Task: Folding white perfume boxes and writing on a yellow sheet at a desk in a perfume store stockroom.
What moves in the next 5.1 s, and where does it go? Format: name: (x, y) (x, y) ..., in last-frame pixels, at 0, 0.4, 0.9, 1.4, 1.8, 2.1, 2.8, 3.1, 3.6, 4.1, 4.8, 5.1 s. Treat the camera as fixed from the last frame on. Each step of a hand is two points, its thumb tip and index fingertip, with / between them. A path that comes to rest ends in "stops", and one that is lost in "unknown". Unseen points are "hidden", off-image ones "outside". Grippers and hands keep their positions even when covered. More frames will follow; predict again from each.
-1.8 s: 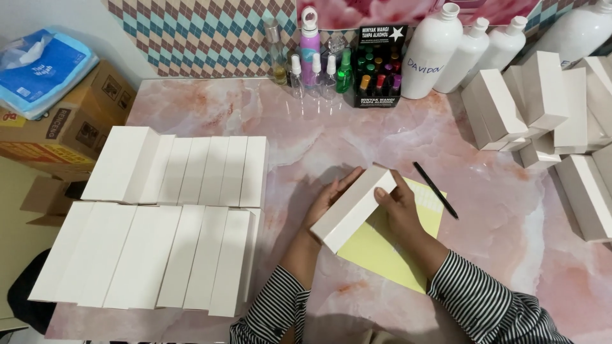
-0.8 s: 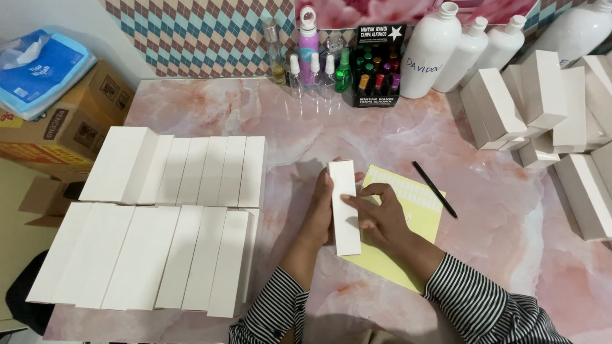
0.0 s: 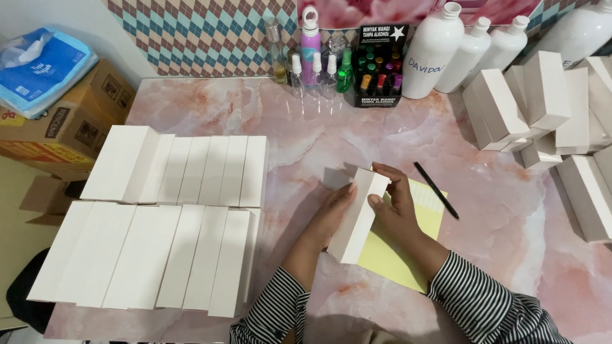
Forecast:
white perfume box: (358, 216) (360, 210) (337, 191) (352, 201) (362, 208) (366, 207) (355, 197) (359, 203) (361, 212) (338, 190) (361, 210) (352, 203)
left hand: (354, 190)/(368, 182) (365, 198)/(363, 174) (323, 170)/(344, 169) (339, 180)/(354, 176) (350, 187)/(369, 193) (356, 189)/(375, 183) (341, 172)/(355, 155) (349, 180)/(369, 183) (357, 189)/(372, 205) (334, 164)/(351, 160) (366, 198)/(371, 185) (349, 185)/(363, 182)
right hand: (371, 197)/(378, 170) (372, 194)/(380, 160) (343, 244)/(329, 217) (359, 227)/(361, 178) (365, 211)/(387, 161) (364, 205)/(390, 160) (351, 214)/(359, 174) (364, 211)/(366, 170) (365, 205)/(383, 174) (338, 236)/(326, 210) (376, 195)/(387, 158) (362, 213)/(360, 178)

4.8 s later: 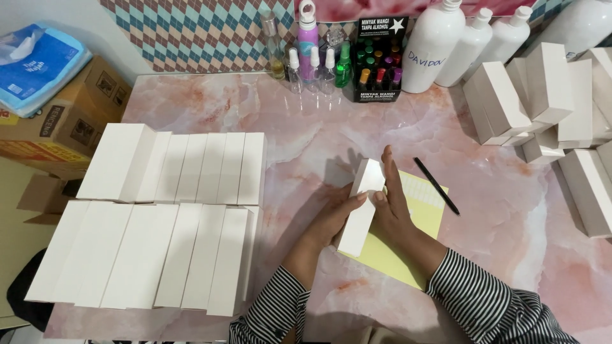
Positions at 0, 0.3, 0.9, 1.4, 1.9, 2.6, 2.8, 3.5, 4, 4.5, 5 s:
white perfume box: (361, 207) (351, 200) (346, 186) (361, 202) (366, 201) (362, 197) (356, 192) (345, 185) (342, 185) (335, 182) (336, 181)
black pen: (437, 185) (437, 185) (437, 185) (437, 185) (437, 185) (430, 172) (428, 170) (419, 154) (415, 157) (412, 156) (426, 154)
yellow label sheet: (393, 226) (393, 226) (393, 226) (393, 226) (393, 226) (393, 226) (393, 226) (393, 226) (377, 223) (375, 222) (376, 232)
left hand: (365, 195)/(370, 182) (348, 182)/(362, 178) (330, 167)/(352, 168) (353, 180)/(369, 184) (367, 193)/(371, 184) (374, 200)/(367, 177) (367, 195)/(360, 173) (352, 185)/(347, 166) (353, 185)/(346, 166) (348, 179)/(335, 161) (348, 178)/(336, 161)
right hand: (375, 191)/(386, 154) (361, 211)/(359, 174) (351, 234)/(331, 204) (375, 193)/(400, 156) (376, 184)/(380, 162) (394, 170)/(404, 147) (427, 177)/(434, 154) (426, 157)/(424, 155) (414, 164)/(417, 153) (415, 162)/(415, 152) (439, 152)/(432, 150)

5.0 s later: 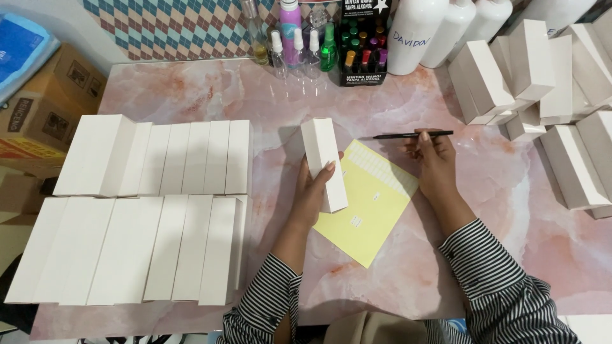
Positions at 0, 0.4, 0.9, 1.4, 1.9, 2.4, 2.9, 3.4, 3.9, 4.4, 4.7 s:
white perfume box: (324, 165) (341, 173) stops
black pen: (413, 135) (410, 146) (406, 160) (405, 162) (403, 167) stops
left hand: (336, 161)/(324, 145) (355, 171)/(342, 153) (357, 175)/(345, 156) stops
right hand: (425, 132)/(419, 131) (413, 138)/(419, 141) (376, 158)/(392, 161) (375, 157)/(389, 161) (370, 165)/(383, 166) stops

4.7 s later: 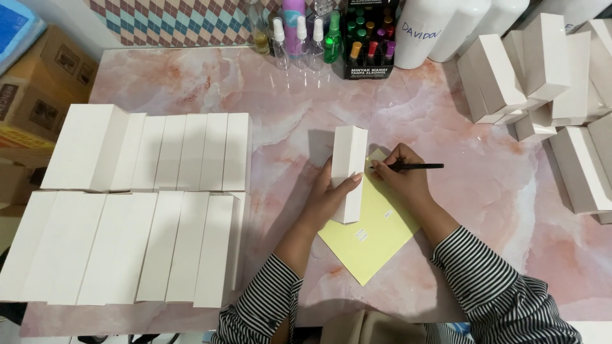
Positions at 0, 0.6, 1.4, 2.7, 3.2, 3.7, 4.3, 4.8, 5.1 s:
black pen: (407, 166) (407, 167) (409, 167) (422, 146) (402, 137) stops
right hand: (373, 162)/(386, 165) (375, 161)/(387, 165) (377, 158)/(390, 163) (402, 142)/(413, 139) (384, 165)/(377, 159) stops

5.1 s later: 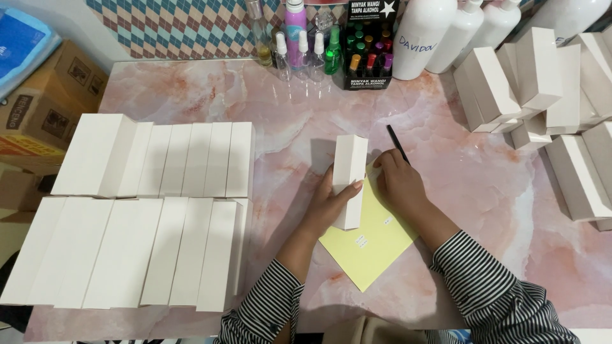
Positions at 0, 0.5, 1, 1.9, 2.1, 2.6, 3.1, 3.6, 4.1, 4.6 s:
small white label sticker: hidden (371, 170) (375, 169) (380, 185) (378, 186) (375, 190) stops
left hand: (364, 183)/(352, 162) (364, 183)/(353, 163) (363, 184)/(348, 160) (343, 188)/(353, 155) stops
right hand: (385, 174)/(378, 168) (372, 173)/(378, 171) (379, 167)/(383, 168) (388, 183)/(388, 186) (385, 185)/(385, 185) (379, 187)/(381, 188) (378, 189)/(380, 189) (369, 191)/(390, 186) (381, 181)/(398, 184) (390, 180)/(394, 179)

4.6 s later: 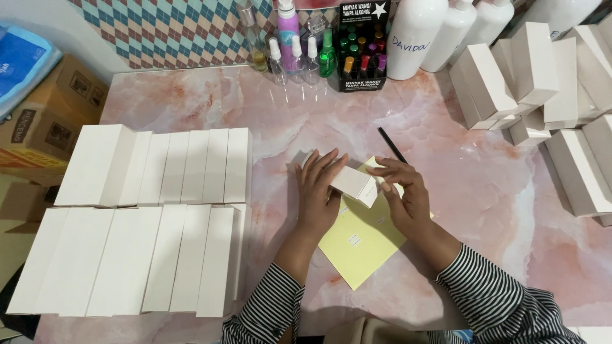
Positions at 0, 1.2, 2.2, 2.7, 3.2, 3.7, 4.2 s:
white perfume box: (354, 184) (358, 198) (355, 200) (342, 191) (345, 192) (355, 191) (358, 205)
left hand: (338, 190)/(346, 158) (357, 189)/(362, 172) (338, 173)/(346, 163) (349, 185)/(347, 159) (348, 185)/(349, 158) (352, 185)/(338, 153) (361, 193)/(354, 161)
right hand: (385, 181)/(388, 180) (377, 183)/(394, 137) (366, 185)/(346, 178) (363, 189)/(361, 158) (362, 198)/(367, 155) (366, 189)/(369, 153) (367, 187)/(372, 152)

